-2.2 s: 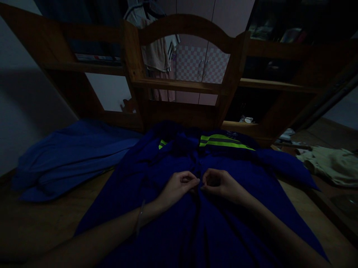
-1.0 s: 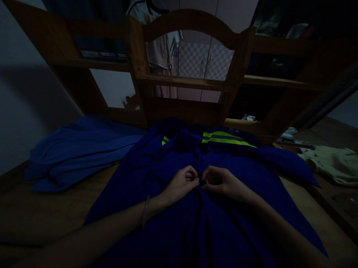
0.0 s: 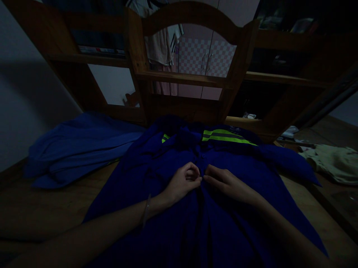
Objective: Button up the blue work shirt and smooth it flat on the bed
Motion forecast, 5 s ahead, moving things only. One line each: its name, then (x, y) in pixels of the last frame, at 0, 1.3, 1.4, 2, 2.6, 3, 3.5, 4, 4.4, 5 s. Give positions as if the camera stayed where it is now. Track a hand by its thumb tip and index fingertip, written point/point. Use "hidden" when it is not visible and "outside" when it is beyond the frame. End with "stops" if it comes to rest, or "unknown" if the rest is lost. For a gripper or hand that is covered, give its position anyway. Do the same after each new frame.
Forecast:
dark blue work shirt with neon stripes: (202, 185) (203, 186) (203, 186) (204, 186) (204, 187) (204, 186) (203, 186) (204, 189) (205, 190) (205, 197)
left hand: (203, 180)/(199, 175) (205, 182)/(205, 174) (205, 181)/(205, 174) (207, 181)/(206, 177) (205, 181)/(206, 178) (205, 177)/(206, 175) (205, 178)/(203, 175) (207, 186)/(206, 183) (208, 190)/(211, 185) (209, 190)/(208, 186)
right hand: (206, 178)/(209, 182) (209, 174)/(210, 180) (209, 175)/(211, 180) (211, 178)/(212, 181) (205, 181)/(210, 185) (208, 180)/(211, 186) (208, 179)/(212, 183) (212, 166)/(213, 172) (214, 166)/(215, 170) (220, 173)/(217, 172)

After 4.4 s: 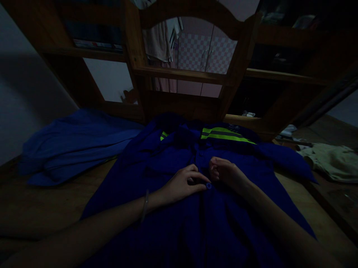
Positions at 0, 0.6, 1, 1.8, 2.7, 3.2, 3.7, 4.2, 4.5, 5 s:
dark blue work shirt with neon stripes: (204, 188) (204, 194) (202, 200) (207, 172) (203, 177) (203, 176) (198, 171) (199, 173) stops
left hand: (207, 188)/(209, 183) (207, 187)/(207, 184) (147, 180)/(150, 161) (143, 132)/(148, 128) (204, 186)/(201, 181) (202, 174)/(199, 173) (197, 172)/(197, 173) stops
right hand: (213, 163)/(213, 167) (218, 170)/(215, 169) (287, 211)/(289, 199) (303, 148)/(296, 145) (222, 198)/(210, 190) (224, 178)/(215, 173) (205, 174)/(202, 174) (202, 177)/(203, 174) (203, 178)/(202, 176) (204, 179)/(200, 176)

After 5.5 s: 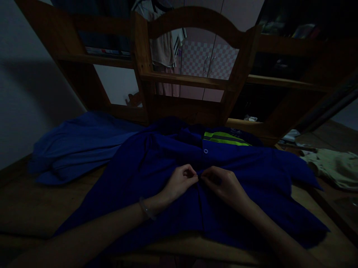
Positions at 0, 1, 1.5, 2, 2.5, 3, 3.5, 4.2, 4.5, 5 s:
left hand: (199, 178)/(197, 177) (203, 179)/(203, 177) (205, 182)/(202, 181) (201, 181)/(201, 181) stops
right hand: (205, 178)/(203, 177) (210, 177)/(211, 183) (208, 178)/(209, 182) (207, 176)/(209, 180) (208, 172)/(209, 178) (208, 173)/(208, 177) (208, 174)/(208, 178) (209, 182)/(209, 181) (209, 182)/(211, 186) (208, 180)/(209, 183)

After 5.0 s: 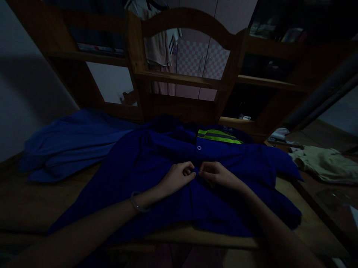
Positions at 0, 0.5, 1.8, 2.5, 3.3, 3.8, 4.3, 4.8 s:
dark blue work shirt with neon stripes: (196, 172) (196, 185) stops
left hand: (195, 174)/(196, 173) (200, 212)/(201, 202) (205, 234)/(207, 231) (206, 228)/(213, 225) (208, 228)/(212, 223) (205, 226)/(212, 224) (209, 225)/(211, 224) (207, 222)/(205, 222)
right hand: (201, 174)/(202, 177) (217, 208)/(215, 210) (235, 228)/(226, 214) (229, 236)/(221, 229) (220, 230)/(218, 230) (220, 231)/(219, 230) (217, 230)/(218, 230) (215, 232)/(216, 230)

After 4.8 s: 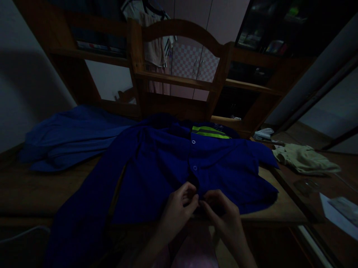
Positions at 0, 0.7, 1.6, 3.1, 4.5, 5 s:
left hand: (199, 195)/(197, 196) (197, 194)/(194, 194) (200, 195)/(198, 190) (201, 198)/(202, 198) (200, 202)/(203, 201) (201, 204)/(203, 204)
right hand: (205, 202)/(206, 201) (203, 202)/(203, 204) (206, 197)/(206, 205) (203, 197)/(211, 206) (203, 196)/(211, 210) (204, 195)/(208, 203)

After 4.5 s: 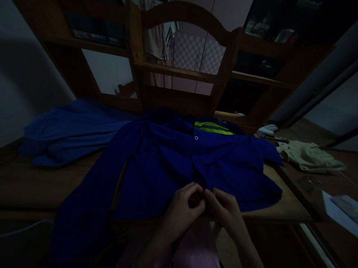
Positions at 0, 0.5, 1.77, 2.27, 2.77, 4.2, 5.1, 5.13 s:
dark blue work shirt with neon stripes: (192, 165) (192, 165) (191, 168) (192, 180) (195, 195) (191, 173) (199, 177) (199, 177)
left hand: (204, 199)/(206, 199) (205, 202)/(207, 202) (97, 220)/(119, 203) unknown
right hand: (207, 193)/(215, 207) (208, 193)/(211, 201) (284, 204)/(278, 194) unknown

